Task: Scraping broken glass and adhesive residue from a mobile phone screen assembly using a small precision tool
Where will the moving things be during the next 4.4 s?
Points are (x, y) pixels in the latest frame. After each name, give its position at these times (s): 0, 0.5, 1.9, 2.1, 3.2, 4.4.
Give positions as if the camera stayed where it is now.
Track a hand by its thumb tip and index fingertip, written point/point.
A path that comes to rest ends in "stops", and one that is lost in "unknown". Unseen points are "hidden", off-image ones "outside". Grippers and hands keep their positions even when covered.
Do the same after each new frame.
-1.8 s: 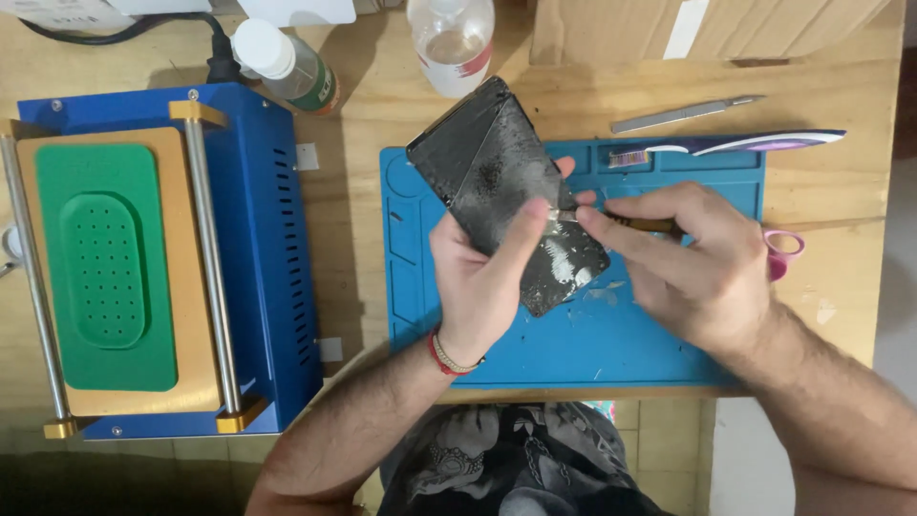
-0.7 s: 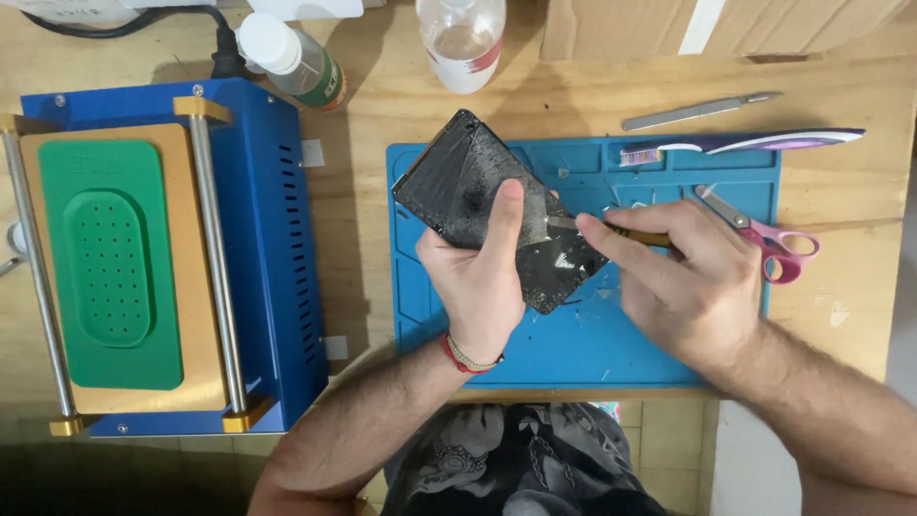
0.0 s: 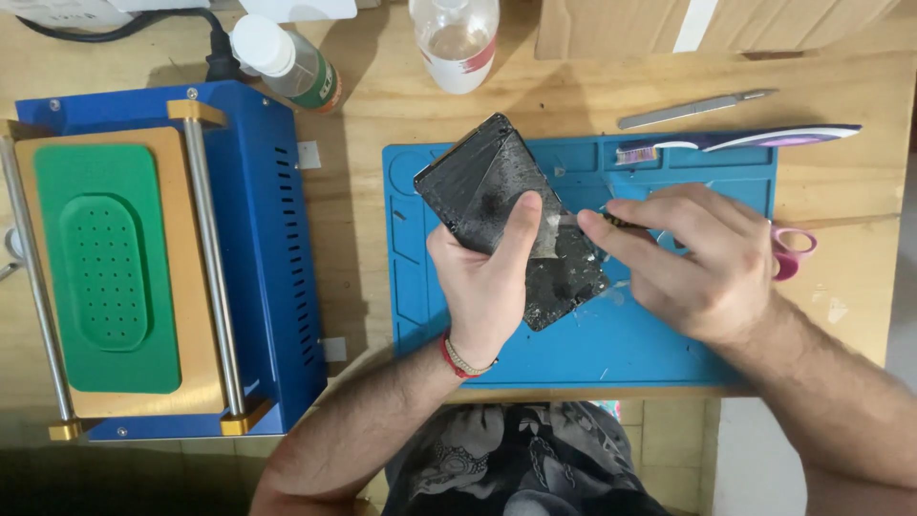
cracked black phone screen assembly: (510, 221) (510, 216) (545, 222) (547, 224) (532, 213) (555, 231)
black and yellow precision pry tool: (619, 222) (636, 225) (661, 247) (640, 262) (657, 218) (723, 234)
left hand: (531, 196)/(530, 189) (527, 194)/(527, 196) (572, 207)/(555, 224) (575, 213)/(555, 228) (555, 190)/(548, 207) (578, 212)/(568, 241)
right hand: (663, 211)/(587, 218) (631, 209)/(582, 213) (589, 233)/(599, 213) (596, 232)/(602, 229) (631, 208)/(618, 199) (606, 221)/(618, 215)

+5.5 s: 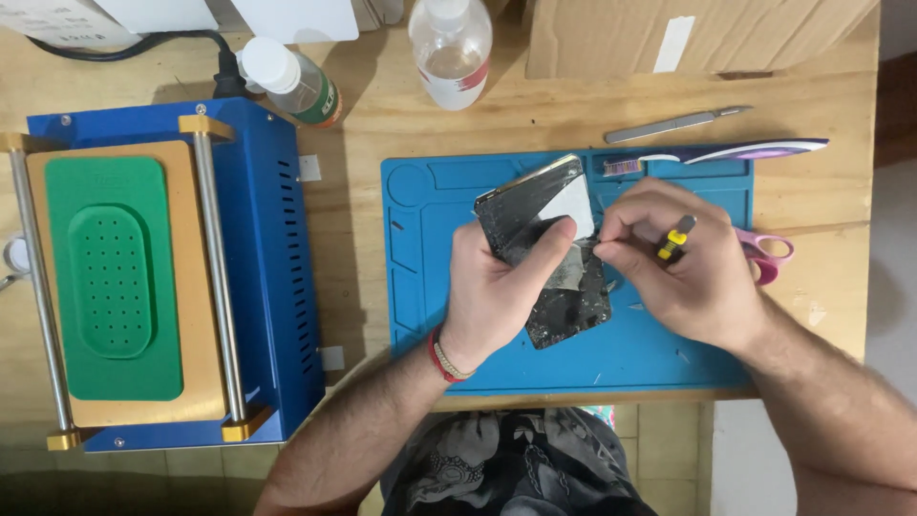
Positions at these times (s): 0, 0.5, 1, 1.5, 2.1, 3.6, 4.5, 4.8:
cracked black phone screen assembly: (546, 248) (516, 223) (545, 243) (514, 229) (521, 222) (553, 258) (527, 242) (510, 238)
black and yellow precision pry tool: (673, 241) (689, 241) (655, 256) (698, 218) (637, 213) (664, 225) (627, 222) (628, 236)
left hand: (570, 222)/(514, 268) (528, 196)/(496, 250) (562, 219)/(532, 266) (522, 196)/(524, 196) (527, 196)/(543, 193) (577, 235)/(539, 278) (540, 206)/(542, 208) (523, 199)/(528, 189)
right hand: (601, 237)/(607, 244) (603, 239)/(616, 218) (606, 226)/(610, 236) (640, 203)/(626, 185) (613, 212)/(598, 201) (598, 244)/(601, 225) (616, 232)/(615, 215) (598, 251)/(601, 245)

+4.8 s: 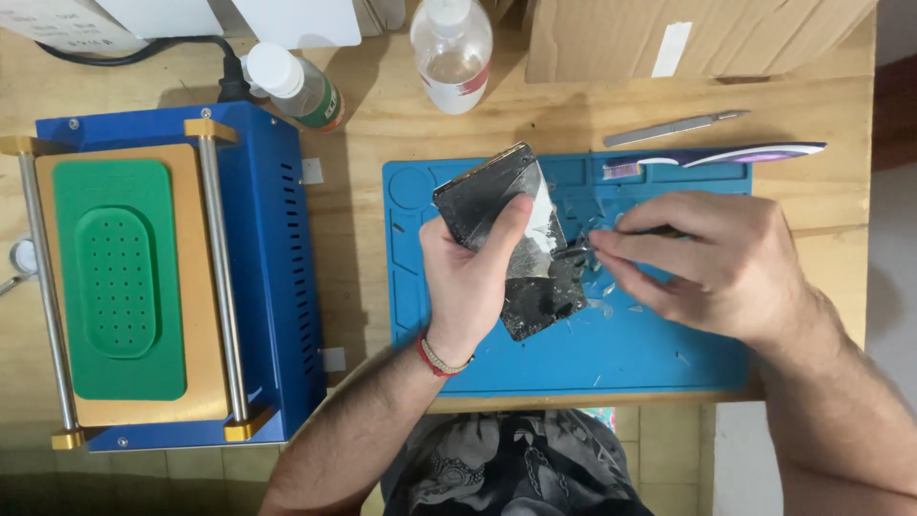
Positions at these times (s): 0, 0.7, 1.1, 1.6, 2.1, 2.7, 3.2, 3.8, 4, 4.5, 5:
cracked black phone screen assembly: (510, 239) (504, 240) (498, 237) (507, 238) (504, 235) (502, 234) (509, 230) (519, 233) (548, 250) (516, 233) (529, 236)
black and yellow precision pry tool: (628, 238) (582, 261) (580, 258) (587, 257) (585, 247) (581, 244) (587, 233) (599, 223) (634, 203) (609, 276) (637, 251)
left hand: (524, 201)/(528, 192) (514, 195)/(518, 196) (496, 198)/(496, 192) (510, 191)/(513, 203) (502, 195)/(510, 205) (498, 201)/(502, 202) (501, 200)/(511, 207) (517, 196)/(523, 207) (555, 210)/(553, 222) (524, 208)/(537, 194) (543, 219)/(555, 202)
right hand: (597, 252)/(601, 247) (574, 264)/(578, 253) (569, 258)/(578, 256) (597, 237)/(586, 256) (580, 237)/(586, 248) (579, 237)/(585, 243) (585, 224)/(590, 228) (592, 215)/(598, 221) (614, 206)/(627, 196) (585, 238)/(577, 224) (568, 231)/(578, 230)

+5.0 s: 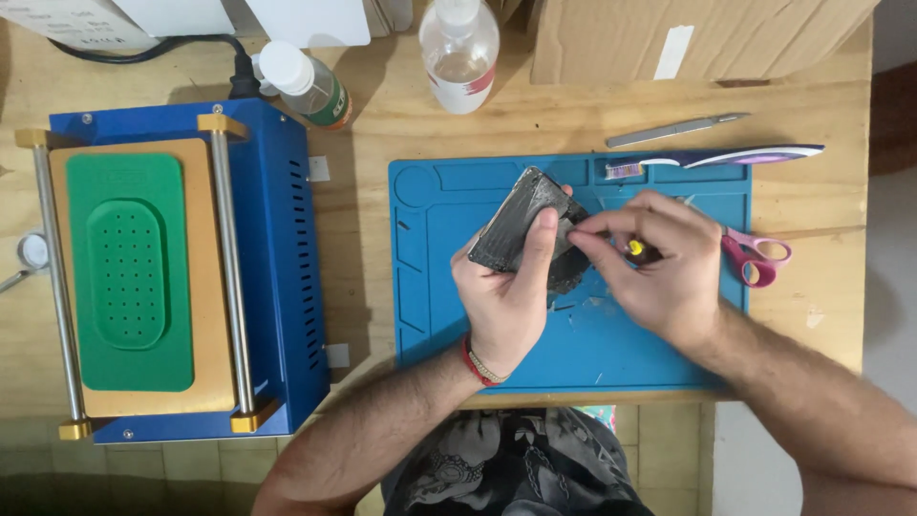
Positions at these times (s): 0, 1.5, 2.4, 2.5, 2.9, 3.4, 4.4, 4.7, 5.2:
cracked black phone screen assembly: (533, 234) (522, 230) (553, 236) (554, 235) (556, 239) (552, 229) (491, 178) (497, 177) (507, 178)
black and yellow precision pry tool: (639, 249) (616, 288) (632, 252) (631, 252) (635, 251) (657, 249) (643, 246) (635, 241) (698, 214)
left hand: (547, 217)/(558, 201) (528, 209)/(539, 199) (575, 225)/(577, 231) (574, 224)/(566, 250) (567, 223)/(558, 259) (562, 221)/(558, 248) (497, 188)/(463, 157) (501, 184)/(469, 254) (477, 193)/(467, 271)
right hand: (571, 230)/(581, 229) (574, 246)/(577, 230) (628, 243)/(612, 242) (643, 254)/(612, 238) (655, 262)/(618, 233) (594, 232)/(607, 227) (594, 265)/(591, 265) (583, 287)/(604, 268) (627, 267)/(630, 211)

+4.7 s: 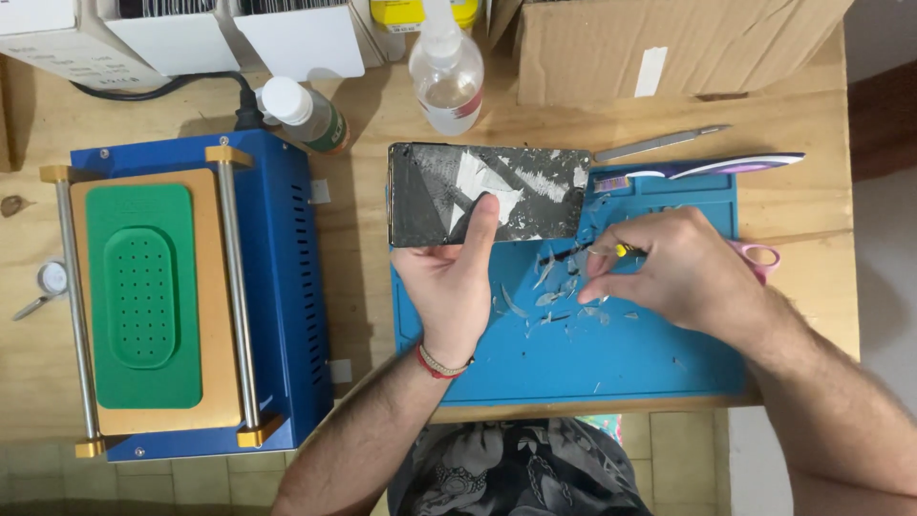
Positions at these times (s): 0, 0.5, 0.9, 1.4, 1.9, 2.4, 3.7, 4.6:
cracked black phone screen assembly: (487, 195) (497, 195) (499, 230) (471, 239) (462, 251) (493, 235) (532, 256) (506, 241)
black and yellow precision pry tool: (626, 251) (681, 224) (587, 267) (566, 261) (555, 270) (592, 251) (601, 258) (578, 263)
left hand: (491, 201)/(463, 269) (469, 211)/(463, 285) (411, 199)/(526, 164) (391, 264)/(481, 178) (389, 289)/(465, 193) (415, 221)/(530, 174) (484, 240)/(474, 200) (432, 201)/(555, 180)
right hand: (577, 297)/(597, 278) (615, 277)/(617, 223) (604, 274)/(589, 263) (574, 266)/(569, 267) (561, 270)/(557, 270) (601, 244)/(581, 255) (607, 250)/(586, 263) (585, 258)/(574, 262)

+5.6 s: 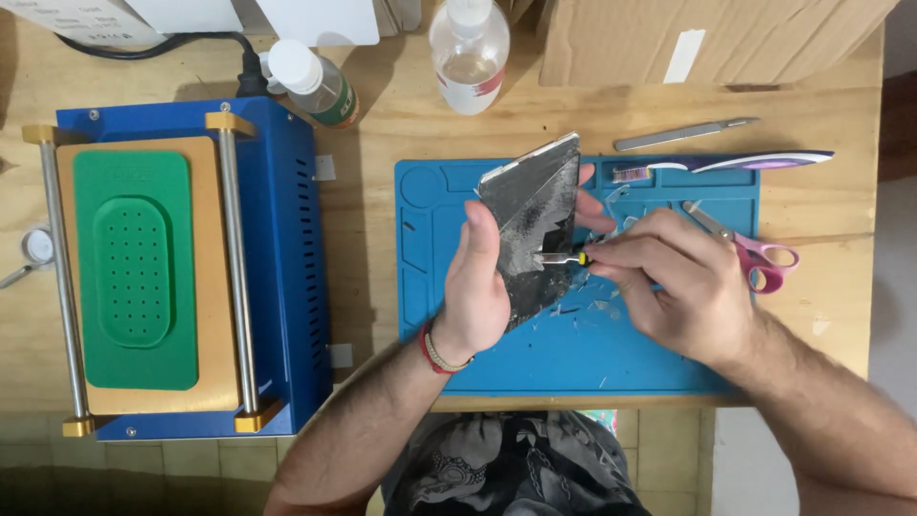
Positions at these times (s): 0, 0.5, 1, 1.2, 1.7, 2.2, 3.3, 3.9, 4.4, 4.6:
cracked black phone screen assembly: (533, 229) (526, 233) (556, 246) (549, 262) (506, 246) (506, 228) (513, 223) (537, 240) (540, 244) (550, 252)
black and yellow precision pry tool: (595, 258) (615, 268) (636, 329) (657, 322) (644, 308) (680, 230) (618, 239) (605, 253) (598, 257) (592, 258)
left hand: (473, 207)/(587, 187) (439, 185)/(583, 169) (483, 276)/(595, 184) (487, 321)/(578, 201) (427, 285)/(522, 178) (403, 212)/(544, 158) (430, 190)/(551, 148) (472, 179)/(594, 185) (477, 183)/(601, 192) (502, 177)/(600, 204)
right hand: (598, 257)/(598, 256) (614, 272)/(617, 288) (570, 287)/(581, 261) (565, 299)/(576, 273) (596, 280)/(600, 287) (594, 234)/(616, 226) (597, 252)/(601, 231) (598, 250)/(589, 251) (618, 257)/(588, 256) (600, 251)/(587, 256)

